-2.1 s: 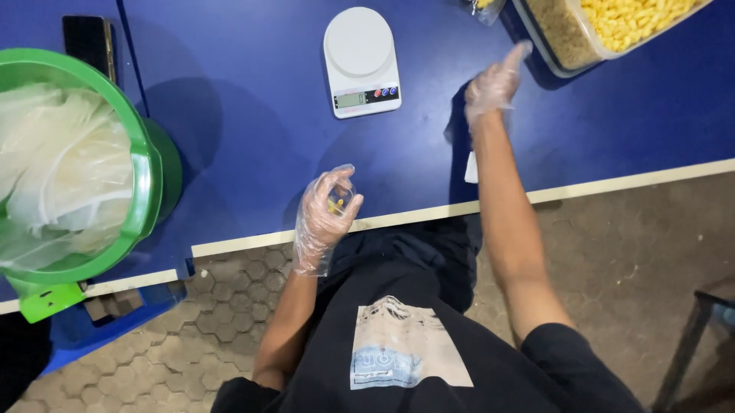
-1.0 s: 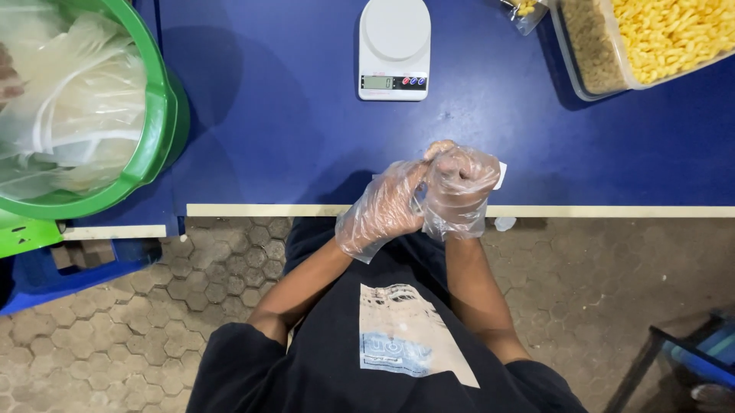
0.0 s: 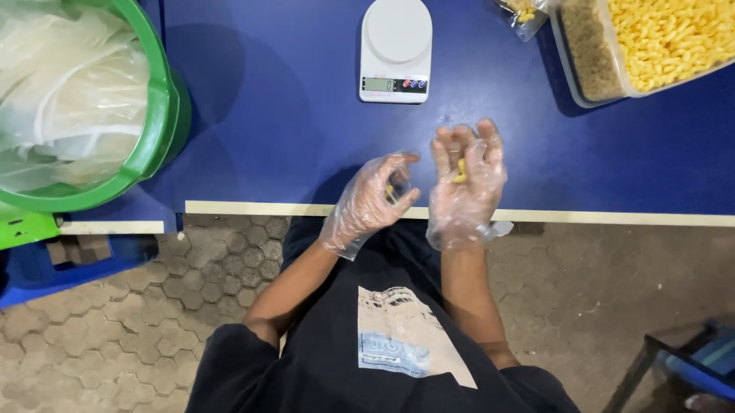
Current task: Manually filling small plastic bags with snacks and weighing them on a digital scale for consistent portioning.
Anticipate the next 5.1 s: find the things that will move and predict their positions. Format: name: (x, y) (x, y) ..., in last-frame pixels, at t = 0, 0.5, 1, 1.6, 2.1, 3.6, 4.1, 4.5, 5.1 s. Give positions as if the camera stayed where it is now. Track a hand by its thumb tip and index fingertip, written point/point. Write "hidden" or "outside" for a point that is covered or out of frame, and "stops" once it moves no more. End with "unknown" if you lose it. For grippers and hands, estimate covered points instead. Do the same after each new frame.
small clear plastic bag with yellow snacks: (395, 187) (397, 187) (394, 183) (362, 184) (400, 191) (405, 18) (405, 18) (409, 17) (437, 4)
yellow snack piece: (461, 172) (439, 172) (447, 171) (438, 171) (403, 194) hidden hidden hidden hidden
left hand: (420, 191)/(418, 163) (425, 192)/(413, 178) (418, 193)/(412, 154) (364, 174)/(332, 138) (424, 202)/(417, 160) (344, 42)/outside outside (399, 26)/outside outside
right hand: (480, 144)/(485, 123) (444, 152)/(455, 129) (445, 159)/(450, 141) (447, 160)/(445, 143) (411, 188)/(407, 154) (497, 24)/outside outside outside/(460, 7) outside

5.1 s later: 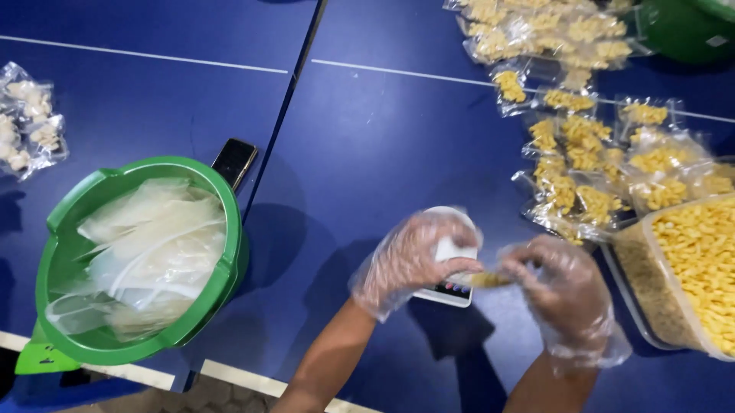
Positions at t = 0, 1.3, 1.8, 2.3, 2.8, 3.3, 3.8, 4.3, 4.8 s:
small clear plastic bag with yellow snacks: (487, 279) (511, 378) (460, 388) outside outside outside outside outside outside
left hand: (485, 267)/(475, 247) (477, 405)/(536, 365) (479, 411)/(487, 364) outside outside outside outside outside outside
right hand: (501, 263)/(508, 262) outside outside outside outside outside outside outside outside

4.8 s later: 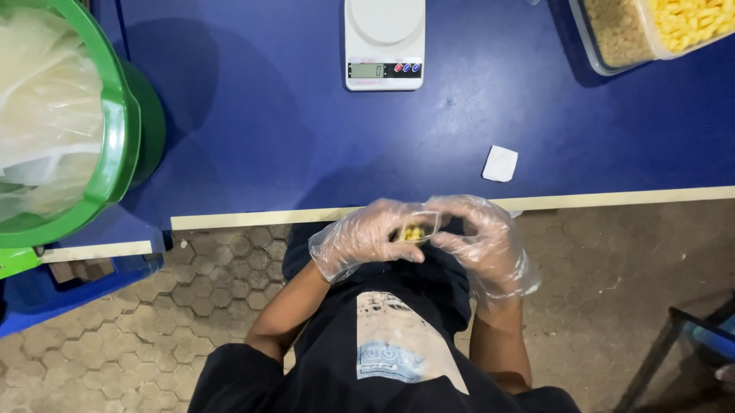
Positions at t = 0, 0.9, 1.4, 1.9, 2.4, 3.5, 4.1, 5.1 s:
small clear plastic bag with yellow snacks: (416, 231) (403, 238) outside hidden hidden hidden hidden hidden
small empty clear plastic bag: hidden hidden hidden hidden hidden (244, 181) (399, 197) (421, 244)
left hand: (424, 264)/(439, 222) (426, 221)/(420, 217) (358, 153)/(334, 109) (295, 148)/(276, 110) (16, 151)/outside (178, 208)/(178, 209) (390, 228)/(398, 174) (424, 294)/(464, 205)
right hand: (424, 241)/(433, 207) (426, 213)/(441, 227) outside outside (361, 152)/(353, 155) (272, 174)/(278, 125) (419, 201)/(422, 179) (428, 246)/(414, 246)

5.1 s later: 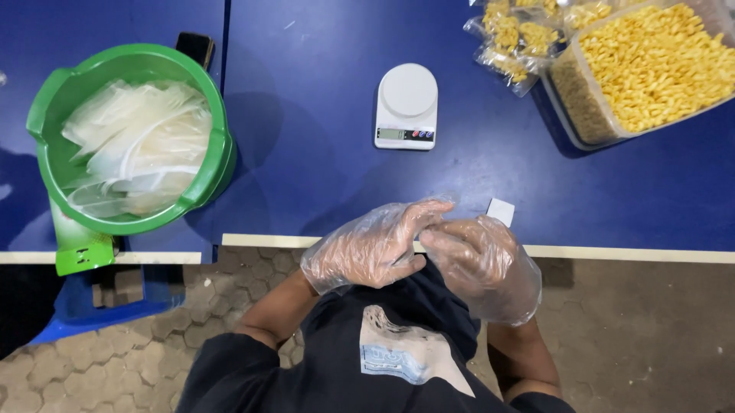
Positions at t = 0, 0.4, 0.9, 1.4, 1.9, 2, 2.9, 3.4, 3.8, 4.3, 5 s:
small empty clear plastic bag: (427, 229) (445, 233) (442, 244) (434, 243) (436, 240) (436, 240) (420, 227) (421, 221) (447, 186) (488, 164) (523, 115)
left hand: (427, 260)/(456, 200) (427, 262)/(472, 209) (435, 269)/(474, 211) (426, 261)/(473, 219) (423, 263)/(469, 226) (423, 261)/(468, 225) (421, 242)/(435, 189) (421, 238)/(449, 203) (459, 194)/(462, 178) (493, 162)/(494, 153) (539, 114)/(531, 103)
right hand: (433, 237)/(423, 235) (428, 255)/(412, 255) (431, 252)/(424, 261) (428, 249)/(424, 261) (425, 249)/(424, 264) (425, 251)/(425, 264) (421, 219)/(427, 230) (417, 237)/(420, 224) (457, 205)/(452, 191) (584, 65)/(610, 41) (610, 50)/(616, 47)

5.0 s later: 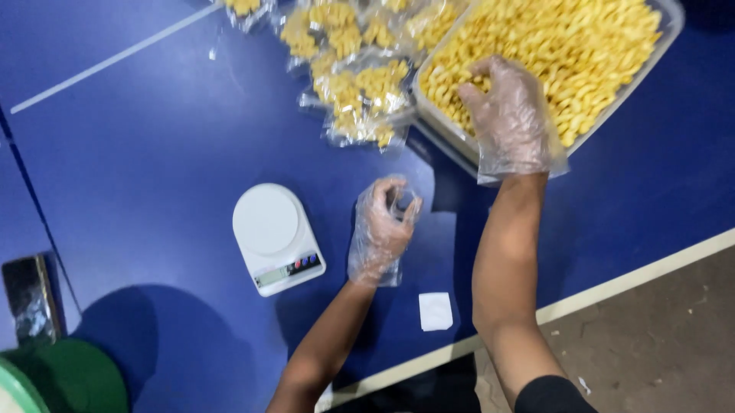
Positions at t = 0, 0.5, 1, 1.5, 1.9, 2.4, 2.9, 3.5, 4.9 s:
small empty clear plastic bag: (401, 203) (398, 200) (402, 199) (381, 261) (354, 368) (346, 389) (346, 376) (351, 379) (349, 364)
handful of yellow puffed snacks: (485, 80) (549, 57) (544, 63) (452, 266) (395, 375) (382, 389) (398, 386) (401, 393) hidden
yellow snack piece: hidden hidden hidden hidden hidden (386, 372) (397, 364) (363, 314) hidden
left hand: (419, 195)/(405, 181) (416, 197)/(403, 179) (421, 198)/(407, 178) (400, 263)/(384, 241) (374, 374)/(359, 346) (363, 393)/(350, 362) (366, 382)/(351, 357) (373, 386)/(356, 358) (373, 374)/(354, 352)
right hand: (469, 79)/(475, 70) (572, 47)/(566, 20) (580, 38)/(564, 18) (464, 256)/(447, 233) (387, 355)/(379, 344) (367, 371)/(359, 368) (384, 359)/(377, 372) (394, 361)/(383, 378) (392, 246)/(397, 239)

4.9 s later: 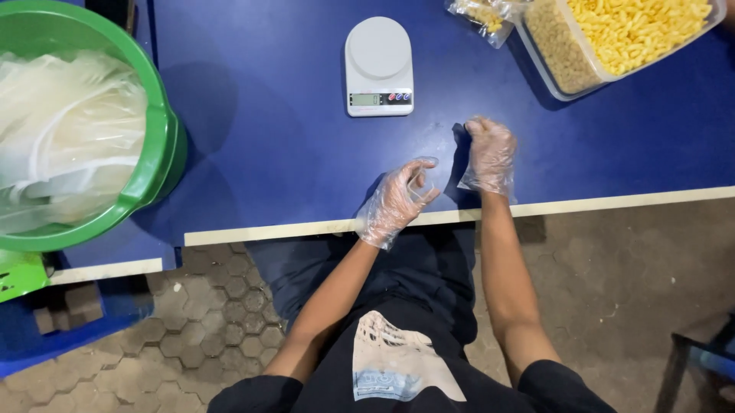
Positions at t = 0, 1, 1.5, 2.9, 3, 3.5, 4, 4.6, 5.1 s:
small empty clear plastic bag: (424, 179) (425, 179) (425, 181) (428, 185) (426, 184) (425, 182) (430, 144) (430, 163) (431, 160)
handful of yellow puffed snacks: hidden hidden hidden (461, 202) (455, 200) (461, 197) (466, 194) (454, 180) (468, 189)
left hand: (442, 191)/(434, 167) (442, 189)/(435, 166) (442, 190)/(435, 166) (443, 192)/(435, 168) (443, 192)/(435, 169) (444, 192)/(436, 165) (446, 159)/(443, 131) (444, 175)/(448, 152) (445, 177)/(445, 151)
right hand: (465, 118)/(468, 117) (456, 139)/(468, 127) (449, 130)/(456, 131) (448, 178)/(437, 169) (441, 177)/(435, 170) (440, 162)/(439, 170) (470, 177)/(462, 172) (446, 162)/(442, 152) (471, 163)/(458, 158)

